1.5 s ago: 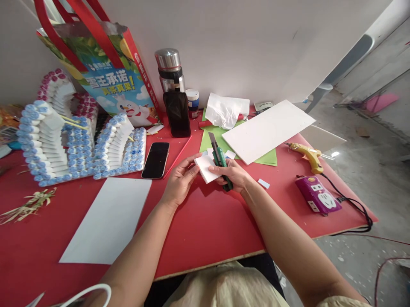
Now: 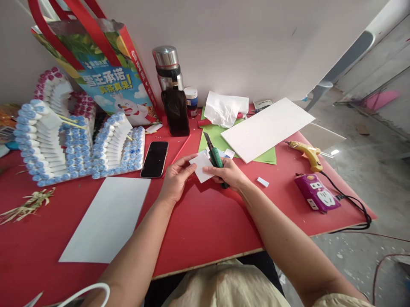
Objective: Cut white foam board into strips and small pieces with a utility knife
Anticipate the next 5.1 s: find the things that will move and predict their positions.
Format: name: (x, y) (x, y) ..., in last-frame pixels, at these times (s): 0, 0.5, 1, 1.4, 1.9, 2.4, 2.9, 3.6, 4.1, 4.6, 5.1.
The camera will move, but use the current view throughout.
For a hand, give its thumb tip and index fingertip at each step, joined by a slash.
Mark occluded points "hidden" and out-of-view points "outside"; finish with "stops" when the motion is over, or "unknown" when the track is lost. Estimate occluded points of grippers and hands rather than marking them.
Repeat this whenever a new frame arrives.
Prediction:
green utility knife: (216, 159) (219, 157) (215, 164) (212, 165) (218, 166) (216, 168) stops
small stack of white foam board pieces: (202, 166) (200, 164) (202, 175) (202, 177) (206, 179) stops
left hand: (197, 164)/(197, 155) (194, 162)/(193, 152) (199, 173)/(198, 164) (205, 187)/(200, 178) (206, 189)/(203, 175) (203, 189)/(201, 174) (204, 188)/(203, 174) (206, 189)/(205, 176) (208, 189)/(205, 176) (206, 191)/(202, 172) (204, 189)/(205, 177)
right hand: (204, 169)/(211, 169) (209, 163)/(212, 166) (204, 177)/(211, 173) (205, 180)/(211, 175) (216, 178)/(218, 176) (214, 178)/(219, 178) (215, 177)/(217, 178) (208, 180)/(217, 177) stops

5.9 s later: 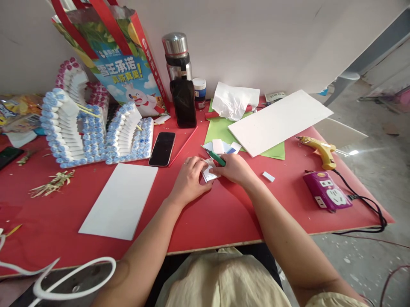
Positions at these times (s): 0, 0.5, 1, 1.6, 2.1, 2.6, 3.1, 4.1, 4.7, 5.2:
green utility knife: (220, 161) (220, 161) (220, 161) (219, 160) (220, 160) (222, 166) (219, 167) (237, 193) (236, 163) (204, 151)
right hand: (213, 171)/(221, 169) (213, 171)/(222, 169) (212, 171)/(221, 169) (212, 170)/(220, 169) (216, 168)/(220, 166) (227, 176)/(217, 162) (225, 175)/(212, 161) (250, 203)/(233, 181) (233, 176)/(238, 174) (208, 167)/(208, 159)

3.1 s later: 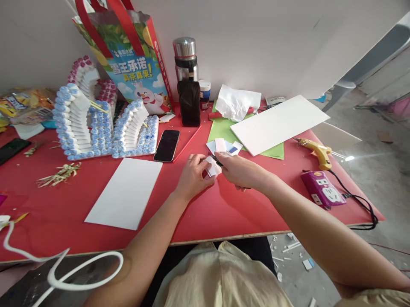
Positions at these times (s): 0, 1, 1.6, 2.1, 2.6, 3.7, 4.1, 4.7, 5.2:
green utility knife: (221, 163) (237, 188) (238, 159) (207, 148) (214, 156) (221, 164) stops
left hand: (215, 174)/(211, 169) (215, 174)/(212, 169) (210, 177)/(211, 171) (210, 178)/(213, 171) (207, 174)/(211, 175) (211, 182)/(214, 175) (211, 181)/(214, 174) (203, 182)/(208, 169) (205, 174)/(207, 163)
right hand: (227, 171)/(214, 158) (250, 197)/(235, 177) (235, 171)/(240, 170) (210, 164)/(211, 156) (215, 170)/(217, 166) (217, 175)/(219, 170) stops

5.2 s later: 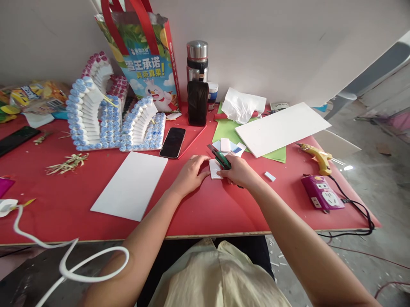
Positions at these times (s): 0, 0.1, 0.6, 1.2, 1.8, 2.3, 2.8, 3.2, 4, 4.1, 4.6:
green utility knife: (224, 161) (224, 161) (223, 161) (241, 161) (231, 163) (230, 163) (230, 163) (235, 174) (249, 181) (259, 163) (230, 156)
small stack of white foam board pieces: (215, 170) (215, 170) (216, 170) (217, 166) (219, 164) (218, 165) (219, 165) (218, 164) (224, 165) (227, 167) (211, 151)
narrow white foam strip: hidden hidden hidden (238, 178) hidden hidden hidden (256, 158) stops
white foam strip: hidden hidden hidden hidden hidden hidden hidden hidden (235, 164) (234, 154) (234, 154)
left hand: (209, 171)/(212, 161) (209, 171)/(211, 158) (215, 178)/(217, 170) (218, 174)/(218, 168) (221, 172)/(218, 166) (219, 172)/(219, 167) (220, 172)/(219, 167) (221, 173)/(219, 167) (224, 178)/(224, 164) (224, 179)/(226, 169) (215, 163)/(206, 149)
right hand: (221, 173)/(224, 168) (221, 173)/(224, 168) (221, 174)/(223, 168) (239, 170)/(241, 170) (235, 170)/(230, 169) unknown

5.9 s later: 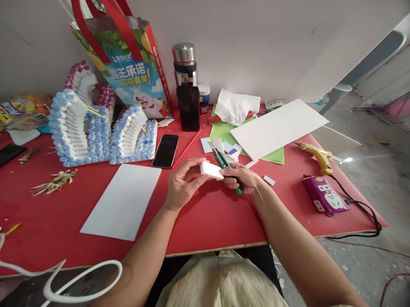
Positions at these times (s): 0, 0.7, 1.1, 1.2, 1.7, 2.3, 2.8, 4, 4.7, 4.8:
green utility knife: (226, 168) (226, 167) (223, 167) (223, 168) (231, 162) (227, 172) (222, 174) (228, 185) (235, 200) (229, 198)
small stack of white foam board pieces: (211, 170) (213, 177) (216, 178) (216, 179) (210, 175) (212, 173) (213, 174) (212, 174) (205, 167) (202, 166)
left hand: (208, 177)/(205, 162) (212, 183)/(213, 176) (212, 184)/(215, 181) (212, 184)/(215, 182) (210, 179)/(212, 176) (212, 179)/(213, 179) (212, 179)/(214, 178) (213, 178)/(215, 178) (205, 174)/(209, 168) (202, 171)/(205, 164)
right hand: (221, 173)/(225, 173) (221, 176)/(228, 175) (220, 178)/(226, 177) (219, 178)/(226, 177) (226, 161)/(228, 168) (237, 181)/(228, 166) (232, 184)/(225, 165) (243, 202)/(233, 180) (240, 205)/(232, 192) (234, 208)/(228, 194)

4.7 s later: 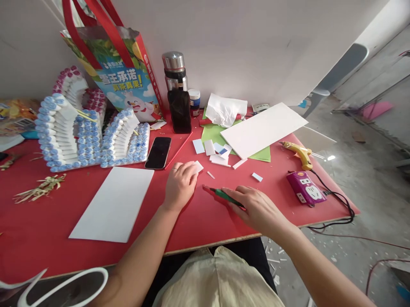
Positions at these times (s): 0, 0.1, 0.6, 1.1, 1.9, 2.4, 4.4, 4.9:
small bluish-white foam rectangle: (257, 177) (257, 177) (257, 177) (257, 177) (262, 177) (265, 176) hidden hidden
left hand: (196, 173)/(200, 167) (194, 171)/(196, 163) (191, 167)/(190, 162) (192, 168)/(192, 163) stops
right hand: (230, 201)/(223, 190) (224, 204)/(220, 192) (219, 171)/(218, 172) (212, 174)/(218, 170) (231, 174)/(232, 168) (261, 194)/(250, 185) unknown

